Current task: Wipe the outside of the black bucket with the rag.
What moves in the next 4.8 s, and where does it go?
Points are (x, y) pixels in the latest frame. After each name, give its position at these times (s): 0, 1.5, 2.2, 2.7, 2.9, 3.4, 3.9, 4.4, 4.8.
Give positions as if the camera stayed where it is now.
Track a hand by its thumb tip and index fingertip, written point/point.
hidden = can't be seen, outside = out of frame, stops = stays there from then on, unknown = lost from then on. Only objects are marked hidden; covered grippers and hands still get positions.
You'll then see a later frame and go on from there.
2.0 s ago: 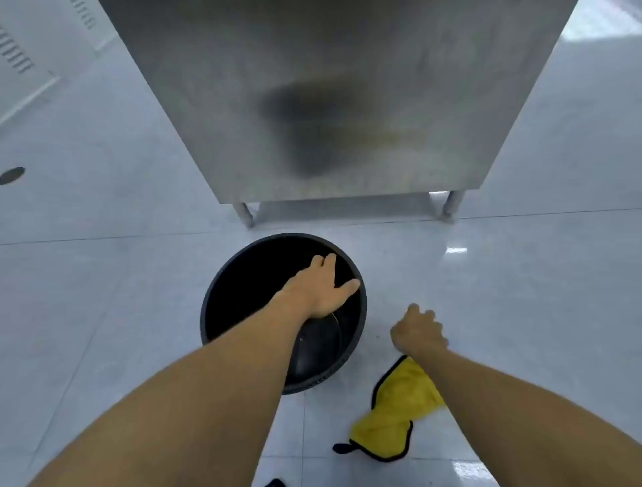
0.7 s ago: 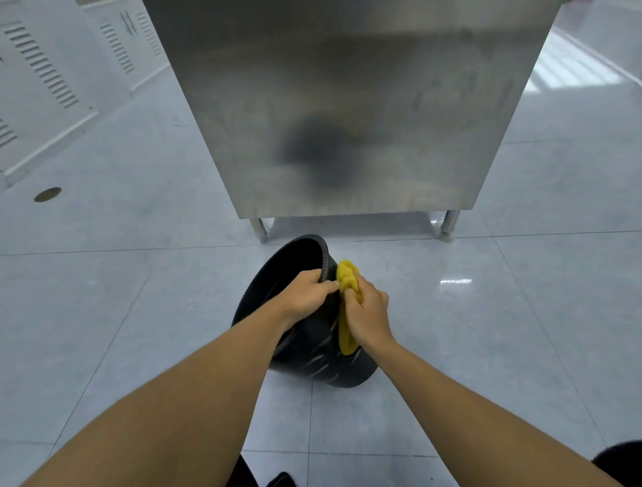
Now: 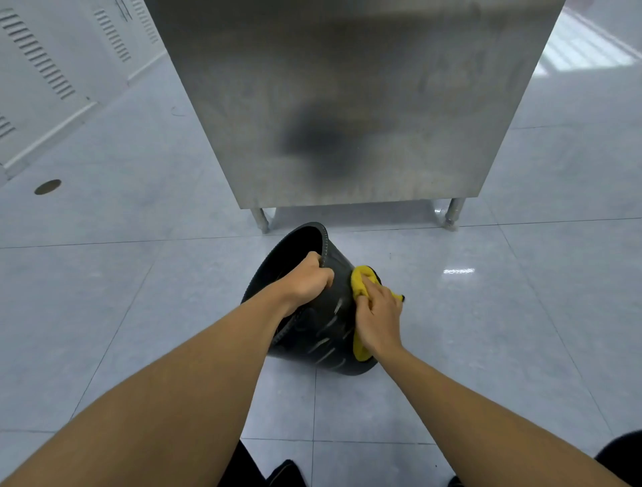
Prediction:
black plastic bucket: (313, 303) (334, 323) (337, 316) (337, 312) (345, 308) (338, 305) stops
yellow rag with black trim: (365, 304) (353, 272) (367, 287) (382, 304) (403, 318) (387, 310) (352, 287) (364, 283) (373, 288)
left hand: (329, 282)/(326, 276) (327, 268)/(321, 257) (321, 265)/(323, 234) (323, 268)/(318, 246) (331, 273)/(326, 232) (323, 273)/(318, 261) (330, 272)/(324, 246) (324, 275)/(310, 237) (327, 274)/(314, 244)
right hand: (364, 290)/(362, 271) (343, 279)/(339, 250) (348, 289)/(350, 267) (369, 296)/(371, 277) (397, 301)/(400, 287) (372, 293)/(378, 276) (337, 281)/(339, 256) (345, 286)/(345, 264) (360, 284)/(362, 263)

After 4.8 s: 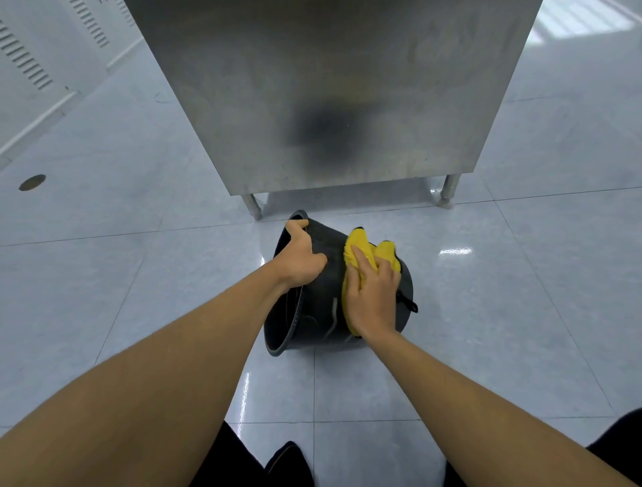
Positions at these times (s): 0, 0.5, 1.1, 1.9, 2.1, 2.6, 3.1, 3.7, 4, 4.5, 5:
black plastic bucket: (335, 286) (335, 280) (333, 291) (332, 282) (330, 285) (325, 284) (324, 288) (321, 291) (324, 286) (323, 284) (324, 279)
yellow rag with black trim: (367, 268) (397, 294) (344, 271) (347, 268) (343, 270) (385, 297) (353, 280) (365, 289) (339, 275) (379, 296) (360, 277)
left hand: (320, 257)/(305, 226) (317, 247)/(302, 212) (317, 244)/(304, 231) (316, 246)/(311, 220) (313, 248)/(302, 230) (314, 250)/(299, 221) (305, 262)/(287, 218) (303, 258)/(287, 228) (304, 253)/(292, 226) (305, 261)/(293, 226) (303, 255)/(293, 214)
right hand: (354, 265)/(355, 244) (398, 277)/(405, 263) (324, 265)/(324, 237) (328, 265)/(329, 239) (327, 264)/(328, 237) (392, 279)/(400, 264) (335, 272)/(338, 249) (354, 271)/(360, 251) (319, 271)/(319, 245) (383, 279)/(389, 261) (340, 273)/(343, 250)

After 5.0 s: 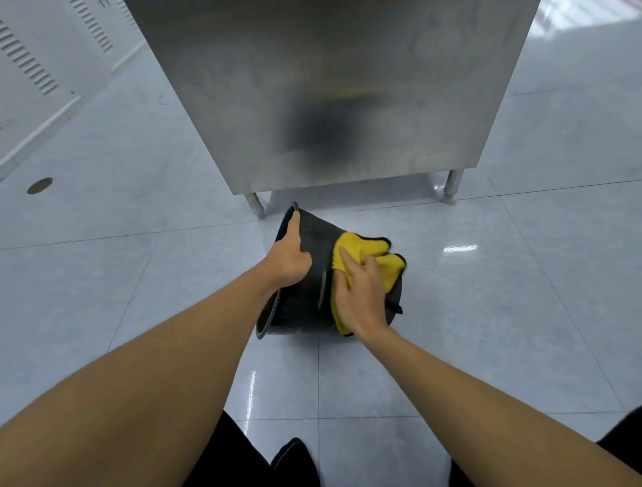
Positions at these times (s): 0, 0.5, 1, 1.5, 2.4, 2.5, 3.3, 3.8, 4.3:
yellow rag with black trim: (362, 272) (367, 284) (339, 269) (376, 290) (345, 276) (357, 285) (362, 278) (391, 293) (349, 274)
left hand: (305, 251)/(295, 210) (304, 256)/(287, 221) (318, 254)/(297, 207) (307, 258)/(286, 219) (312, 250)/(287, 213) (305, 259)/(279, 218) (312, 258)/(292, 210) (320, 255)/(300, 211) (314, 249)/(302, 238)
right hand: (342, 268)/(345, 245) (355, 272)/(362, 251) (319, 267)/(321, 239) (378, 276)/(385, 257) (329, 266)/(331, 243) (342, 268)/(346, 247) (346, 264)/(351, 243) (390, 270)/(400, 260) (331, 261)/(333, 240)

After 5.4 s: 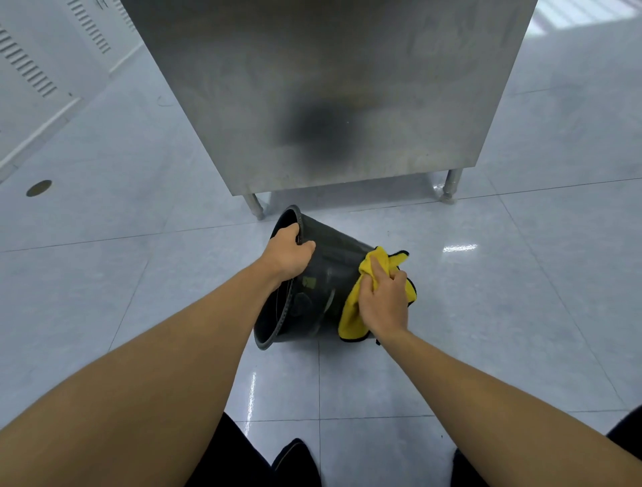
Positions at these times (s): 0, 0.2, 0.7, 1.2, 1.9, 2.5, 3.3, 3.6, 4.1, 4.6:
yellow rag with black trim: (374, 290) (365, 282) (357, 278) (335, 271) (381, 298) (341, 276) (346, 277) (383, 297) (336, 279) (365, 286)
left hand: (311, 242)/(308, 236) (315, 238)/(311, 231) (309, 261)/(312, 246) (313, 241)/(302, 209) (306, 243)/(288, 213) (303, 245)/(290, 227) (305, 259)/(286, 216) (309, 256)/(289, 225) (305, 275)/(287, 218) (315, 260)/(294, 222)
right hand: (371, 272)/(377, 253) (351, 266)/(354, 245) (347, 263)/(351, 239) (315, 267)/(319, 240) (394, 279)/(399, 268) (330, 262)/(335, 240) (333, 266)/(335, 243) (395, 278)/(403, 266) (317, 273)/(320, 248) (363, 266)/(370, 247)

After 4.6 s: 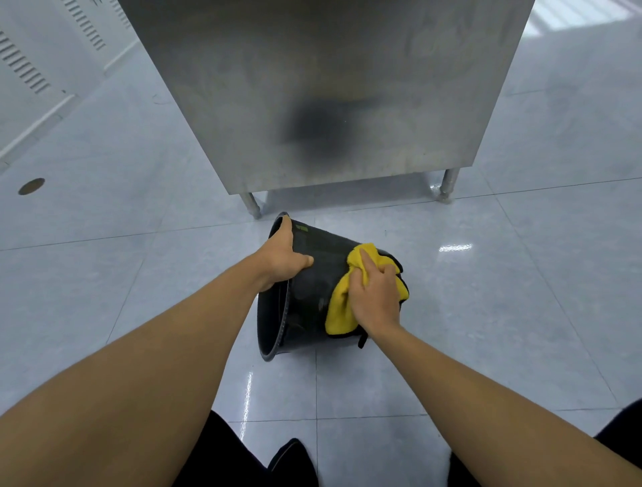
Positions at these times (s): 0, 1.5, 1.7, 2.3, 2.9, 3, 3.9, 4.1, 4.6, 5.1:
black plastic bucket: (324, 286) (312, 281) (310, 278) (313, 280) (308, 284) (307, 282) (298, 290) (323, 285) (325, 291) (321, 293)
yellow rag with black trim: (362, 285) (325, 274) (326, 281) (326, 275) (358, 302) (353, 295) (314, 278) (321, 275) (375, 294) (328, 277)
left hand: (312, 259)/(292, 221) (303, 237)/(295, 238) (291, 241)/(292, 243) (307, 243)/(296, 225) (289, 244)/(273, 210) (293, 240)/(277, 208) (283, 250)/(284, 240) (291, 253)/(296, 245) (289, 266)/(275, 235) (295, 259)/(283, 242)
right hand: (360, 266)/(367, 247) (310, 262)/(312, 238) (320, 269)/(324, 243) (313, 262)/(317, 237) (360, 282)/(367, 265) (342, 280)/(347, 260) (303, 267)/(301, 245) (304, 271)/(301, 246) (375, 274)/(383, 258) (311, 268)/(310, 245)

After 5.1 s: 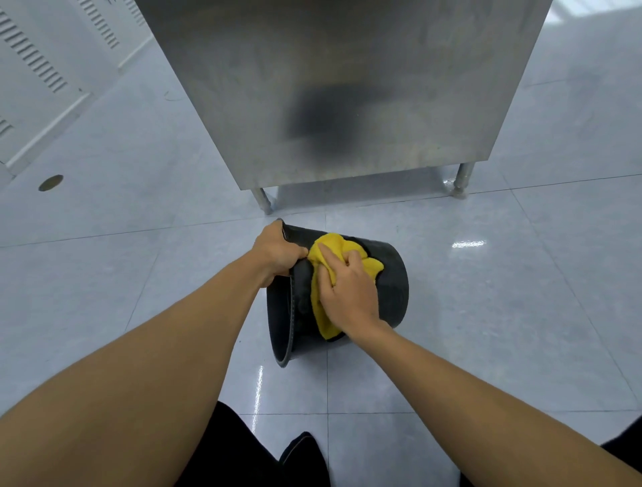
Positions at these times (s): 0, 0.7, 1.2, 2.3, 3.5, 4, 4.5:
black plastic bucket: (333, 288) (329, 285) (325, 287) (319, 279) (312, 297) stops
yellow rag with black trim: (340, 272) (334, 272) (384, 294) (360, 284) (335, 282) (372, 298) (362, 294)
left hand: (307, 254)/(295, 237) (306, 261)/(284, 230) (303, 245)/(288, 216) (311, 258)/(286, 213) (303, 255)/(282, 229) (303, 249)/(286, 216) (299, 254)/(292, 230)
right hand: (324, 263)/(322, 240) (317, 261)/(319, 239) (392, 271)/(394, 258) (353, 261)/(359, 243) (328, 266)/(328, 242) (362, 275)/(366, 258) (355, 279)/(355, 256)

